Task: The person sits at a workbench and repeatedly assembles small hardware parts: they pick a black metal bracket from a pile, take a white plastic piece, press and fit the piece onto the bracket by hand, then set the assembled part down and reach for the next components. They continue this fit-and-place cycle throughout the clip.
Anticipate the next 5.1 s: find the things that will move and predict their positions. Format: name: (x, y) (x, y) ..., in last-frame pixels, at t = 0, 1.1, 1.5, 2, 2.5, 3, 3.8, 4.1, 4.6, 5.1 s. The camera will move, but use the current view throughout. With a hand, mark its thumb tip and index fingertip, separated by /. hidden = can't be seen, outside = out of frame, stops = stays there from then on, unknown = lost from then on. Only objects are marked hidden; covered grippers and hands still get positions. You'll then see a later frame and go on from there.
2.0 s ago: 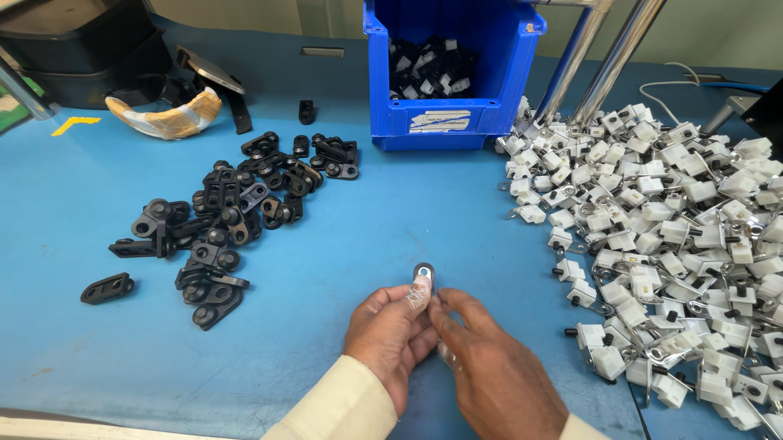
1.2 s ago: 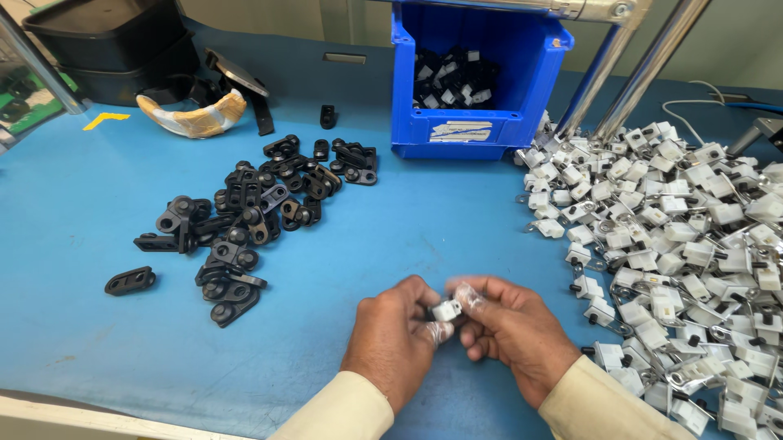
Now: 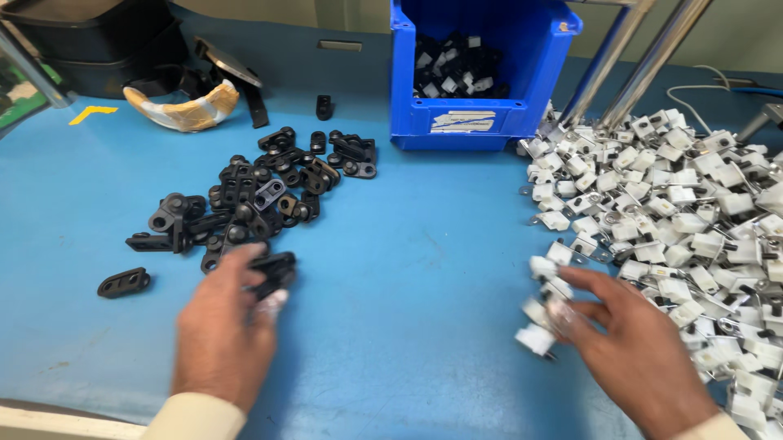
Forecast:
white plastic piece with metal tab: (536, 339) (523, 339) (535, 348) (459, 327) (438, 304) (479, 320) (451, 305) (445, 312) (440, 317) (440, 306)
black oval bracket: hidden hidden hidden (393, 292) (418, 313) (429, 321) (446, 335) (441, 336) (437, 326) (433, 316)
black oval bracket: (274, 271) (350, 276) (361, 256) (376, 298) (357, 302) (410, 312) (342, 298) stops
white plastic piece with metal tab: (538, 313) (492, 286) (492, 286) (492, 286) (492, 286) (492, 286) (492, 286) (492, 286) (492, 286) hidden
left hand: (277, 301)/(258, 246) (359, 289)/(338, 229) (364, 282)/(354, 240) (373, 320)/(375, 282) (350, 321)/(356, 285) (390, 298)/(399, 267) (424, 332)/(412, 314) (418, 325)/(411, 320) (417, 304)/(421, 318) (432, 329)/(416, 338)
right hand: (568, 315)/(577, 278) (534, 341)/(536, 329) (533, 360)/(528, 330) (460, 333)/(436, 275) (433, 308)/(419, 278) (478, 334)/(480, 292) (450, 312)/(454, 287) (450, 323)/(451, 290) (459, 329)/(439, 299) (451, 311)/(439, 286)

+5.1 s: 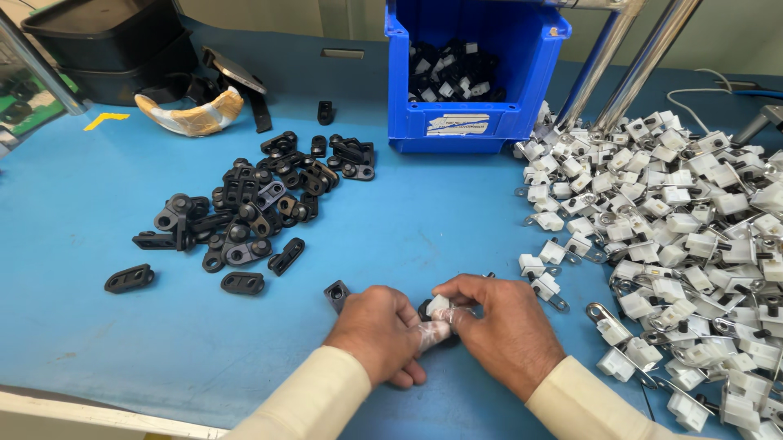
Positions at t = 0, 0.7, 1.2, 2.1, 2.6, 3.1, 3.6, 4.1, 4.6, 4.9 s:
white plastic piece with metal tab: (438, 307) (437, 303) (438, 304) (436, 300) (438, 295) (437, 289) (437, 297) (423, 310) (428, 313) (422, 308)
black oval bracket: (432, 318) (432, 326) (431, 327) (426, 322) (430, 317) (425, 294) (424, 303) (423, 312) (430, 316) (421, 308)
left hand: (431, 330)/(415, 339) (415, 311)/(420, 329) (435, 322)/(413, 339) (424, 319)/(405, 330) (417, 300)/(416, 311) (426, 312)/(426, 281) (446, 333)/(426, 279) (427, 328)/(424, 288) (430, 331)/(426, 297) (427, 326)/(421, 292)
right hand: (450, 312)/(439, 288) (440, 311)/(431, 281) (444, 307)/(428, 284) (443, 306)/(433, 286) (445, 302)/(433, 273) (445, 299)/(438, 270) (433, 293)/(433, 289) (433, 308)/(438, 314) (449, 309)/(441, 309) (448, 335)/(441, 296)

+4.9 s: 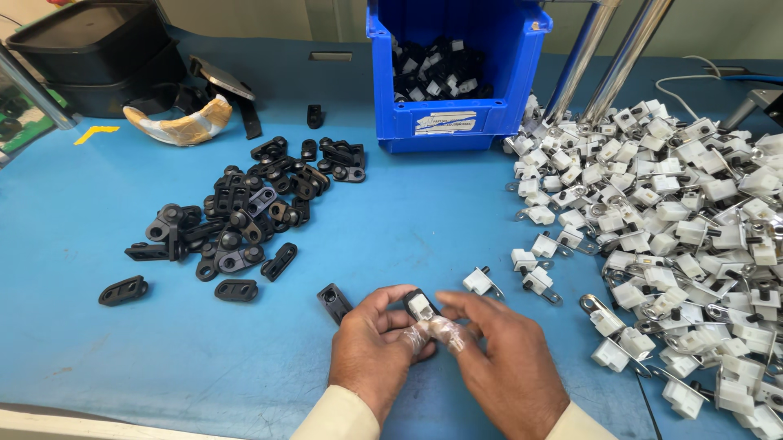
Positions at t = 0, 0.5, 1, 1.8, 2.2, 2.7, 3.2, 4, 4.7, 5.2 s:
white plastic piece with metal tab: (420, 307) (427, 308) (420, 307) (421, 305) (418, 303) (419, 320) (430, 285) (442, 300) stops
black oval bracket: (418, 307) (424, 307) (426, 312) (424, 308) (420, 306) (411, 318) (430, 290) (440, 302) stops
left hand: (426, 325)/(419, 291) (426, 327)/(425, 289) (427, 325)/(421, 293) (429, 316)/(415, 298) (430, 311)/(411, 300) (440, 329)/(431, 313) (421, 294)/(433, 289) (442, 309)/(438, 313) (449, 306)/(446, 314) (443, 300)/(439, 313)
right hand: (446, 333)/(438, 295) (427, 308)/(428, 284) (441, 299)/(440, 321) (446, 296)/(436, 316) (448, 302)/(435, 310) (444, 306)/(437, 312) (465, 272)/(450, 293) (453, 279)/(444, 303) (453, 270)/(445, 297) (456, 286)/(444, 299)

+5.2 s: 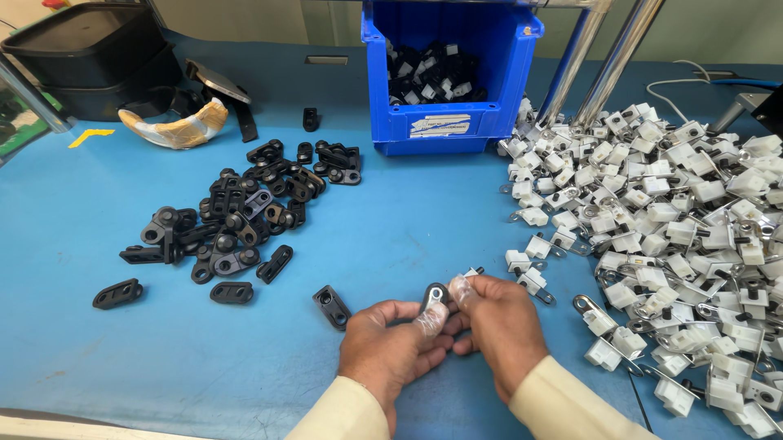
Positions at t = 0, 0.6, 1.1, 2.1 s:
black oval bracket: (434, 302) (432, 307) (436, 319) hidden
white plastic piece with metal tab: (472, 275) (472, 275) (472, 275) (485, 285)
left hand: (438, 302)/(435, 315) (427, 297)/(429, 314) (430, 330)/(432, 308) (336, 314)/(326, 305)
right hand: (452, 287)/(440, 301) (468, 312)/(458, 285) (460, 307)/(445, 301) (472, 295)/(476, 270)

